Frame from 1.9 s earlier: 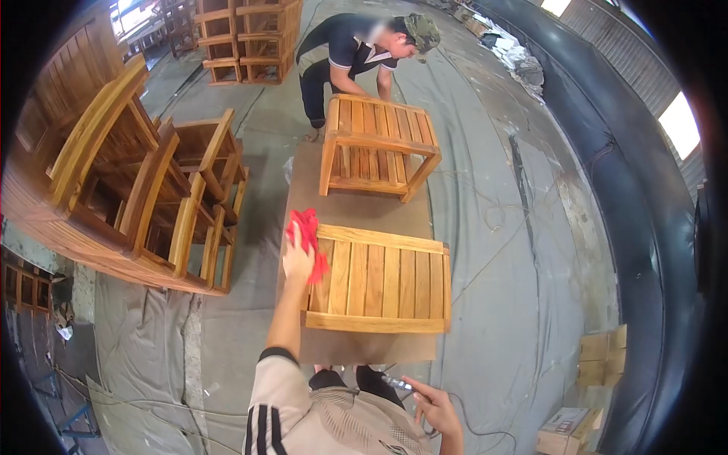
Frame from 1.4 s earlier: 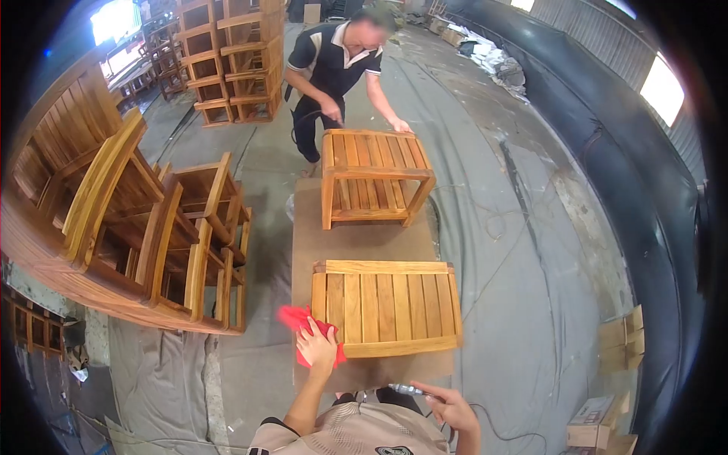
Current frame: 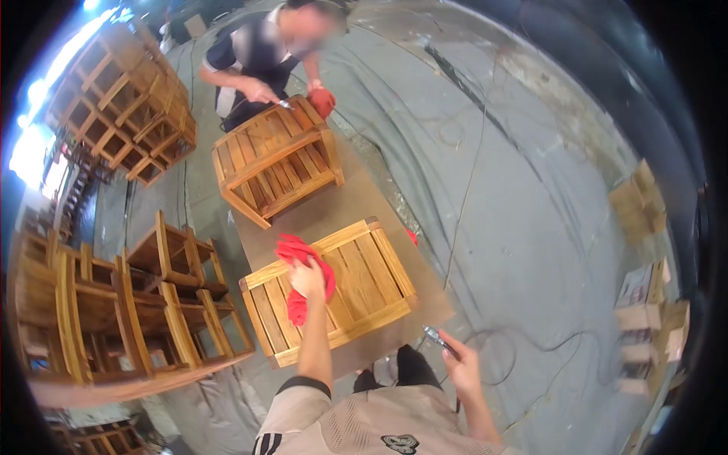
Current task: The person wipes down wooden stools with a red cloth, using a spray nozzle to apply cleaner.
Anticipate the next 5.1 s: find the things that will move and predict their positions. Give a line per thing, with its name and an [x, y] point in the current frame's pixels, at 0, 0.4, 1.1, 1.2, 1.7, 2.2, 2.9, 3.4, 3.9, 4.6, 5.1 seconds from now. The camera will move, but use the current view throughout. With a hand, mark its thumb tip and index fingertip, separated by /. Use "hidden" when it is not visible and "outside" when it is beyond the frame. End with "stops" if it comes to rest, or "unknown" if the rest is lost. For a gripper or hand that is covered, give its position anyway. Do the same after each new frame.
red cloth: [307, 273] [331, 253] [359, 207] [362, 212] [334, 317] [390, 394] [449, 366] [447, 368] [446, 370] stops
metal spray nozzle on a hose: [436, 337] [455, 318] [489, 279] [492, 276] [447, 326] [375, 379] [313, 339] [292, 306] [292, 297] [338, 303] [374, 307]
left hand: [311, 257]/[296, 261] [337, 261]/[327, 253] [383, 214]/[376, 209] [388, 221]/[382, 216] [343, 333]/[337, 320] [388, 396]/[393, 396] [454, 364]/[458, 363] [452, 366]/[456, 366] [449, 369]/[454, 366] [448, 370]/[452, 370] [444, 372]/[449, 371]
right hand: [442, 353]/[439, 335] [473, 332]/[463, 314] [496, 302]/[494, 283] [497, 300]/[495, 280] [464, 332]/[449, 321] [383, 375]/[372, 371] [313, 335]/[310, 334] [295, 306]/[294, 303] [294, 299]/[291, 293] [289, 309]/[286, 306] [369, 305]/[373, 301]

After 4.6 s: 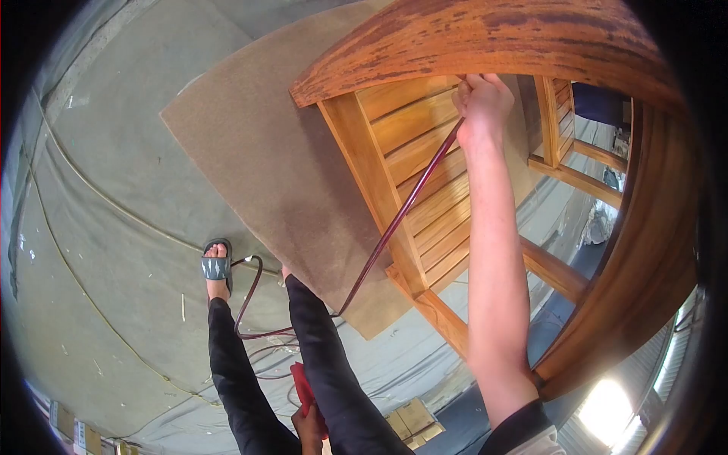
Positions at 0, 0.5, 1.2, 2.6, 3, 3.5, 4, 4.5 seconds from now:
red cloth: [305, 392] [304, 392] [302, 394] [345, 308] [419, 275] [455, 295] [440, 297] [431, 282]
metal spray nozzle on a hose: [477, 205] [461, 290] [448, 294] [344, 427] [399, 421] [410, 409] [431, 406] [492, 337]
left hand: [314, 401]/[319, 409] [311, 400]/[317, 409] [308, 401]/[315, 408] [364, 341]/[367, 326] [375, 327]/[385, 311] [453, 296]/[456, 297] [440, 294]/[442, 301] [438, 273]/[445, 262]
right hand: [476, 67]/[469, 58] [473, 283]/[472, 285] [461, 283]/[460, 288] [359, 436]/[357, 423] [403, 431]/[402, 418] [413, 419]/[408, 410] [433, 416]/[428, 407] [494, 337]/[486, 333]

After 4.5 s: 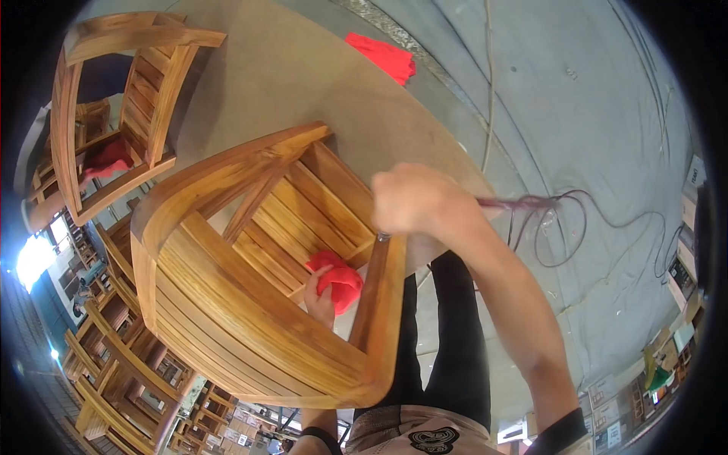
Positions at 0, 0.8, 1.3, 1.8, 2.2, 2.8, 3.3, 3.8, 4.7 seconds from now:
red cloth: [338, 281] [366, 238] [365, 205] [335, 231] [320, 185] [305, 166] [297, 151] [297, 158] [228, 273]
metal spray nozzle on a hose: [383, 235] [453, 240] [460, 307] [414, 361] [414, 355] [411, 348] [414, 345] [392, 348] [342, 349]
left hand: [327, 283]/[324, 263] [357, 246]/[361, 255] [362, 216]/[363, 215] [317, 232]/[312, 223] [295, 159]/[278, 170] [308, 137]/[284, 132] [306, 139]/[283, 138] [299, 156]/[272, 151] [221, 253]/[212, 248]
right hand: [395, 212]/[395, 214] [482, 234]/[481, 232] [479, 317]/[476, 305] [426, 375]/[424, 365] [422, 369]/[422, 357] [420, 365]/[418, 351] [421, 361]/[421, 347] [398, 364]/[399, 350] [354, 371]/[350, 350]

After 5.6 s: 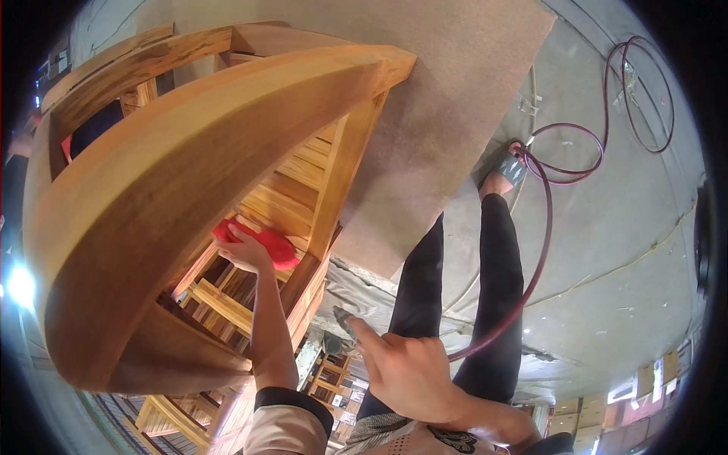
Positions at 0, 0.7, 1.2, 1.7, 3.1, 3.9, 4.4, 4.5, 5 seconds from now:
red cloth: [262, 242] [245, 230] [277, 259] [262, 245] [260, 227] [292, 257] [292, 249] [306, 246] [402, 350]
metal spray nozzle on a hose: [347, 322] [341, 305] [354, 316] [363, 303] [317, 268] [321, 261] [324, 256] [324, 255] [369, 318]
left hand: [231, 224]/[228, 232] [238, 209]/[233, 207] [250, 233]/[258, 232] [237, 212]/[247, 211] [251, 219]/[249, 218] [281, 234]/[297, 235] [290, 228]/[296, 232] [299, 225]/[304, 229] [385, 343]/[388, 337]
right hand: [368, 354]/[356, 321] [368, 345]/[349, 304] [382, 354]/[369, 323] [395, 352]/[379, 304] [330, 272]/[329, 270] [324, 262]/[327, 255] [329, 262]/[333, 255] [334, 265]/[337, 257] [374, 321]/[374, 310]

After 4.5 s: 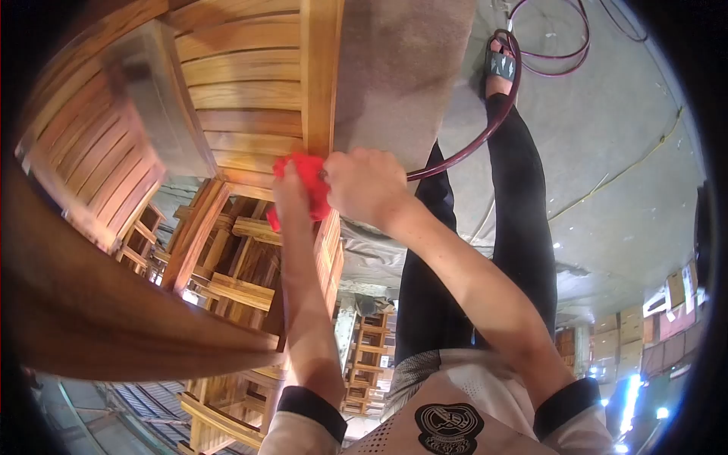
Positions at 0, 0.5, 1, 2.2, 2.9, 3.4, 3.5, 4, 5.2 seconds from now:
red cloth: [305, 188] [443, 282] [437, 262] [391, 271] [240, 204] [246, 205] [256, 214] [273, 234] [283, 206]
metal spray nozzle on a hose: [324, 176] [399, 239] [237, 194] [234, 212] [269, 219] [304, 216] [293, 202] [285, 214] [272, 204]
left hand: [290, 165]/[298, 170] [422, 278]/[423, 272] [432, 261]/[432, 257] [399, 274]/[392, 268] [226, 197]/[233, 200] [236, 203]/[244, 203] [248, 212]/[257, 212] [268, 237]/[274, 229] [279, 200]/[281, 202]
right hand: [338, 184]/[340, 177] [407, 238]/[403, 227] [245, 203]/[247, 188] [237, 221]/[242, 205] [271, 235]/[276, 215] [294, 223]/[301, 204] [282, 206]/[290, 192] [271, 213]/[276, 202] [262, 209]/[269, 198]

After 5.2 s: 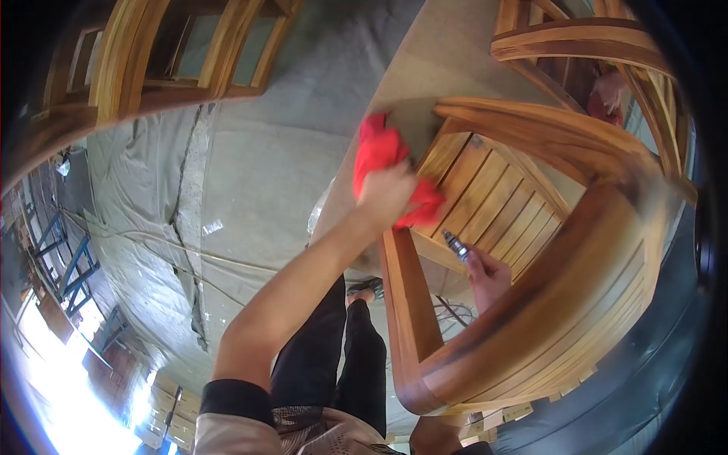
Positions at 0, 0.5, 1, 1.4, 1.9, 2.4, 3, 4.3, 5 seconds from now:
red cloth: [392, 171] [415, 118] [288, 313] [339, 263] [413, 189] [464, 185] [464, 117] [444, 237] [440, 220]
metal spray nozzle on a hose: [457, 247] [444, 249] [441, 320] [436, 364] [423, 366] [400, 350] [371, 355] hidden hidden
left hand: [423, 201]/[406, 181] [432, 139]/[415, 123] [282, 299]/[292, 294] [439, 310]/[437, 298] [443, 163]/[432, 145] [462, 197]/[453, 179] [502, 116]/[496, 101] [454, 233]/[464, 219] [453, 214]/[460, 199]
right hand: [469, 253]/[463, 246] [444, 272]/[445, 258] [422, 338]/[431, 325] [430, 378]/[438, 363] [415, 377]/[427, 364] [390, 362]/[402, 352] [362, 368]/[375, 357] [507, 177]/[504, 166] [495, 257]/[499, 248]

